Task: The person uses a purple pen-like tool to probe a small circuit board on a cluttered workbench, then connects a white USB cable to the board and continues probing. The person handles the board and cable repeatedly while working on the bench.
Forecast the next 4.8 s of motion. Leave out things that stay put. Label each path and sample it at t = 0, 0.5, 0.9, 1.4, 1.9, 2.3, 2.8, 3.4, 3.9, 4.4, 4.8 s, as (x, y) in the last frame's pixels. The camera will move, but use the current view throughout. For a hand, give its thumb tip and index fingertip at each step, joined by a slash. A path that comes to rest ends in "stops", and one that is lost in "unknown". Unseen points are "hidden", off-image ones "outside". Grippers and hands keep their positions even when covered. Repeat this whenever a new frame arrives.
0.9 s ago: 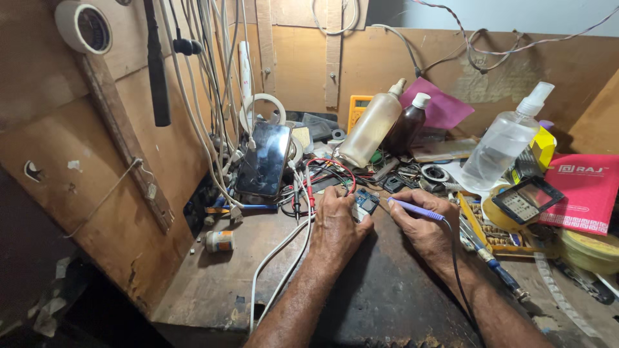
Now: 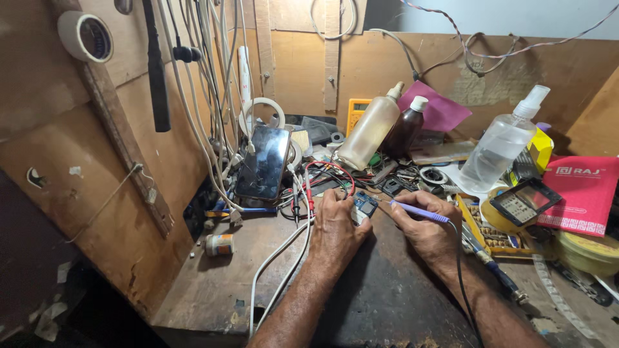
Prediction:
purple pen-like soldering iron: (420, 212) (416, 212) (423, 209) (471, 213) outside outside outside outside hidden hidden hidden
small phone circuit board: (363, 207) (362, 207) (362, 207) (363, 206) (361, 207) (358, 206) (362, 207) (363, 208) (387, 226) (377, 212) (371, 208)
white USB cable: (289, 274) (289, 274) (289, 274) (289, 274) (289, 274) (289, 274) (289, 274) (289, 274) (289, 274) (289, 260) (293, 178)
left hand: (367, 223)/(350, 212) (367, 222)/(351, 208) (366, 222)/(351, 210) (366, 222)/(351, 198) (365, 221)/(358, 187) (366, 223)/(354, 188) (364, 220)/(347, 175) (362, 212)/(342, 167) (383, 215)/(360, 176) (317, 181)/(309, 181) (307, 201)/(297, 201)
right hand: (392, 205)/(396, 202) (390, 207)/(395, 202) (398, 202)/(400, 200) (443, 200)/(448, 192) outside outside outside outside (427, 263)/(456, 220) (373, 233)/(390, 215) (366, 218)/(384, 201)

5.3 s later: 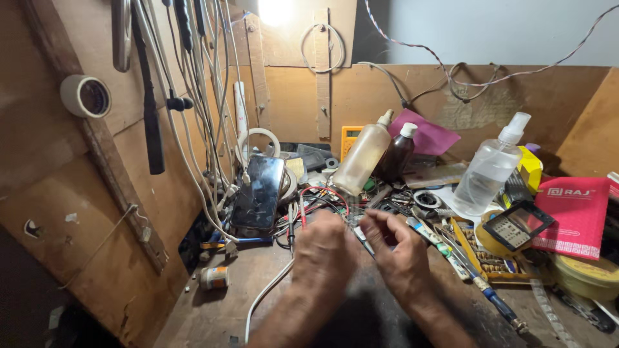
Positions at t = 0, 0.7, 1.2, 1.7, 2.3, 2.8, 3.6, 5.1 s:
small phone circuit board: (364, 238) (363, 234) (362, 233) (346, 203) stops
white USB cable: (266, 288) (391, 287) (364, 309) (354, 316) (355, 314) (358, 325) stops
left hand: (345, 234)/(339, 231) (382, 233)/(343, 214) (367, 227)/(357, 225) (360, 216)/(355, 211) (366, 219)/(359, 219) (367, 218)/(358, 216) (368, 219)/(360, 220) (372, 225)/(362, 228)
right hand: (368, 224)/(368, 220) (416, 221)/(412, 228) (411, 227)/(404, 229) (379, 236)/(378, 232) (377, 235)/(376, 231) (382, 231)/(377, 237) (381, 232)/(377, 240) (378, 234)/(376, 242)

